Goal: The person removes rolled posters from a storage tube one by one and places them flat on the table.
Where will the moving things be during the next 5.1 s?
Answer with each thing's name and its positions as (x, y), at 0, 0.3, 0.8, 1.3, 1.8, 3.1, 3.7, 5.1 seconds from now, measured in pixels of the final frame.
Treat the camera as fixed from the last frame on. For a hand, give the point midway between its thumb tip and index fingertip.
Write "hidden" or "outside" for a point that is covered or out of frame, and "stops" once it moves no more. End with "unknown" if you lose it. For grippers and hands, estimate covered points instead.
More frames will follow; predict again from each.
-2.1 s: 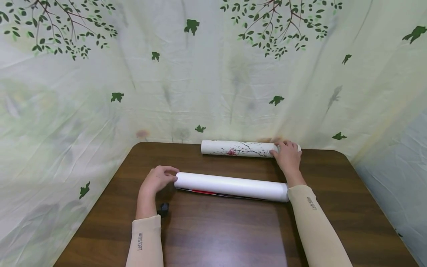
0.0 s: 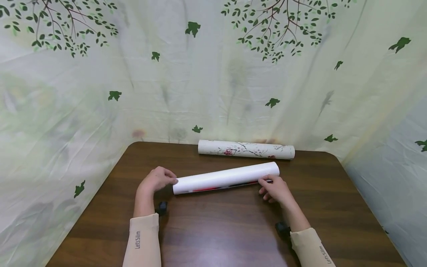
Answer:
racing poster with white back: (226, 179) (228, 179) (233, 183) (234, 188) (238, 199) (241, 204) (239, 205) (233, 206)
left hand: (171, 181) (173, 186) (182, 195) (193, 198) (212, 208) (238, 178) (245, 195) (226, 197)
right hand: (253, 181) (249, 181) (247, 182) (247, 184) (248, 187) (243, 184) (244, 184) (252, 189)

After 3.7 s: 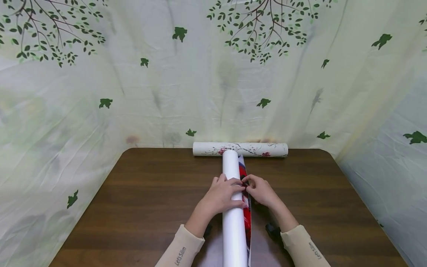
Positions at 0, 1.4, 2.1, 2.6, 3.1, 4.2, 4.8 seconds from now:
left hand: (240, 196) (221, 199) (218, 201) (221, 201) (215, 201) (208, 202) (201, 202)
right hand: (238, 185) (246, 190) (256, 192) (259, 193) (261, 193) (265, 194) (270, 195)

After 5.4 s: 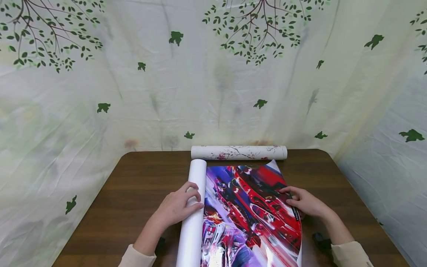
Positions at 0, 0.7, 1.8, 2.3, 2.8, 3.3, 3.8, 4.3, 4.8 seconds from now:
racing poster with white back: (235, 211) (237, 212) (236, 213) (232, 213) (228, 213) (227, 213) (226, 210) (229, 208) (229, 213)
left hand: (196, 204) (191, 204) (178, 205) (167, 207) (148, 207) (144, 208) (144, 204) (141, 199) (139, 202)
right hand: (276, 196) (282, 197) (288, 197) (291, 197) (291, 198) (294, 198) (295, 195) (304, 196) (307, 198)

